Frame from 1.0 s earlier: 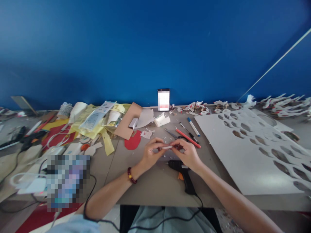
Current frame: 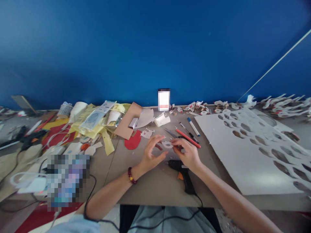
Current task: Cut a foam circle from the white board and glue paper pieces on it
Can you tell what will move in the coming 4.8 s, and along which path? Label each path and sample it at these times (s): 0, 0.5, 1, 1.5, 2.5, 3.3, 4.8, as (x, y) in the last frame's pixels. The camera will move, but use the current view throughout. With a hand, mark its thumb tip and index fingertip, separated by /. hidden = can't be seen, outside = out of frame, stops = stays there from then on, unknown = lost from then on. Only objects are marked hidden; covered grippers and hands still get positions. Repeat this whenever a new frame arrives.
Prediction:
small white foam cutout: (167, 144) (167, 145) (167, 144) (166, 145) (166, 146) (169, 143) (179, 134)
left hand: (166, 151)/(165, 138) (165, 143)/(163, 137) (167, 146)/(163, 136) (168, 147)/(165, 138) (168, 147)/(166, 138) (164, 144)/(164, 138) (158, 137)/(158, 137)
right hand: (175, 146)/(171, 147) (173, 147)/(170, 143) (171, 146)/(169, 142) (171, 146)/(167, 142) (170, 147)/(167, 144) (173, 142)/(171, 140) (184, 135)/(182, 133)

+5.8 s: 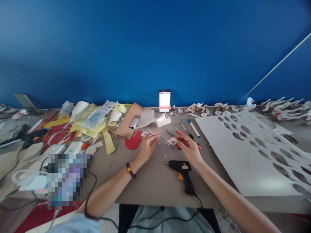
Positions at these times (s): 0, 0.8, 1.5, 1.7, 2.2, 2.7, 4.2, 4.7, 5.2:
small white foam cutout: (172, 141) (167, 149) stops
cut paper cup with green print: (161, 120) (161, 120) (161, 120) (161, 120) (161, 121) (157, 133) stops
black-handled scissors: (176, 141) (176, 141) (176, 141) (176, 141) (176, 141) (176, 141) (177, 141) (180, 138) (178, 149)
left hand: (159, 138)/(161, 136) (155, 136)/(157, 136) (154, 139)/(156, 137) (154, 139)/(157, 138) (156, 138)/(158, 137) (159, 140)/(158, 129) (159, 140)/(161, 136) (157, 139)/(159, 135) (156, 137)/(156, 135)
right hand: (176, 140)/(175, 139) (172, 148)/(170, 147) (169, 146)/(165, 145) (166, 129)/(162, 128) (162, 115)/(163, 118) (162, 130)/(161, 131) (179, 140)/(179, 140) (182, 143)/(184, 144) (175, 153)/(179, 150)

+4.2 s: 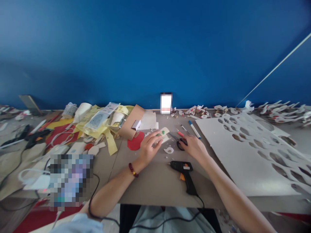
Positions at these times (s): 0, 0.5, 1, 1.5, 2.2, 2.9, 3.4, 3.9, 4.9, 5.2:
cut paper cup with green print: (162, 135) (161, 134) (161, 133) (161, 133) (161, 134) (161, 133) (159, 132) (161, 130) (148, 126) (147, 126)
black-handled scissors: (178, 142) (181, 138) (181, 149) (175, 149) (174, 148) (173, 148) (177, 148) (180, 142) stops
left hand: (161, 141)/(163, 137) (160, 139)/(161, 136) (158, 137)/(158, 136) (159, 138)/(158, 137) (159, 138)/(158, 138) (159, 138)/(159, 138) (157, 136)/(157, 136) (159, 141)/(165, 140) (140, 125)/(141, 124) (140, 123)/(142, 122)
right hand: (180, 141)/(180, 141) (183, 144)/(186, 145) (177, 153)/(180, 151) (173, 157)/(178, 154) (172, 156)/(177, 154) (172, 155)/(178, 155) (173, 153)/(179, 153) (176, 146)/(181, 146) stops

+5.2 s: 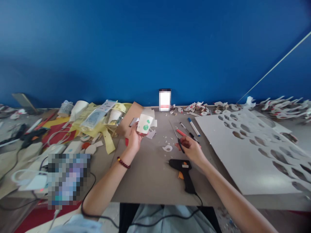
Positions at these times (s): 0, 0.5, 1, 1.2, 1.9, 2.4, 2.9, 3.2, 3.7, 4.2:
cut paper cup with green print: (145, 124) (156, 128) (150, 132) (140, 123) (152, 116) stops
left hand: (138, 122)/(140, 120) (153, 132)/(151, 124) (145, 129)/(147, 125) (138, 127)/(135, 121) (152, 135)/(151, 134) (145, 132)/(149, 129) (147, 133)/(150, 131) (144, 132)/(149, 129) (146, 133)/(148, 131) (144, 129)/(145, 130)

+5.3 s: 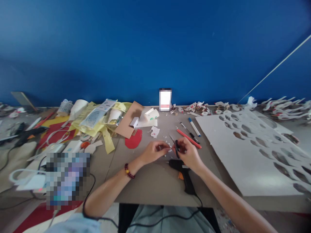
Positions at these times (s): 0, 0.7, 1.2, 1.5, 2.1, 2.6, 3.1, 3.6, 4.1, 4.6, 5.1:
black-handled scissors: (176, 144) (179, 145) (177, 146) (179, 146) (187, 138) (185, 139) (183, 140) (179, 143) stops
tiny paper piece: (170, 146) (173, 146) (172, 148) (170, 147) (165, 143) (165, 143) (164, 141) (163, 139) (170, 147) stops
left hand: (170, 149)/(170, 149) (171, 150)/(174, 147) (172, 149)/(171, 146) (171, 148)/(167, 149) (166, 144)/(162, 145) (166, 145)/(161, 146) (164, 140)/(163, 141) (164, 140)/(161, 139) (172, 151)/(168, 145) (171, 150)/(169, 146) (171, 149)/(170, 148)
right hand: (174, 150)/(176, 146) (179, 148)/(181, 144) (173, 149)/(178, 146) (171, 150)/(178, 147) (182, 140)/(189, 139) (180, 142)/(187, 140) (178, 142)/(184, 141) (173, 147)/(182, 145) (171, 150)/(179, 147) (171, 150)/(178, 146) (173, 149)/(180, 146)

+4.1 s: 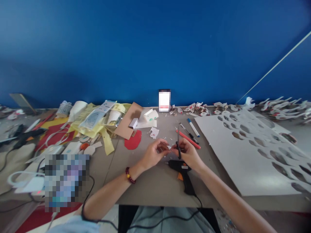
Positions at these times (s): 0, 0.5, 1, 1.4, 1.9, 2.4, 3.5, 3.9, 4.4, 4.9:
black-handled scissors: (178, 146) (178, 146) (179, 146) (177, 144) (171, 152) stops
tiny paper piece: (170, 148) (170, 148) (170, 149) (166, 146) (164, 142) stops
left hand: (172, 152)/(168, 145) (171, 151)/(168, 147) (170, 149)/(170, 149) (169, 147)/(165, 149) (164, 143)/(162, 145) (164, 144)/(162, 146) (166, 144)/(162, 146) (165, 143)/(162, 146) stops
right hand: (171, 151)/(178, 148) (170, 151)/(177, 147) (173, 150)/(179, 146) (170, 150)/(176, 148) (166, 157)/(172, 155) (166, 159)/(172, 155) (165, 157)/(171, 156) stops

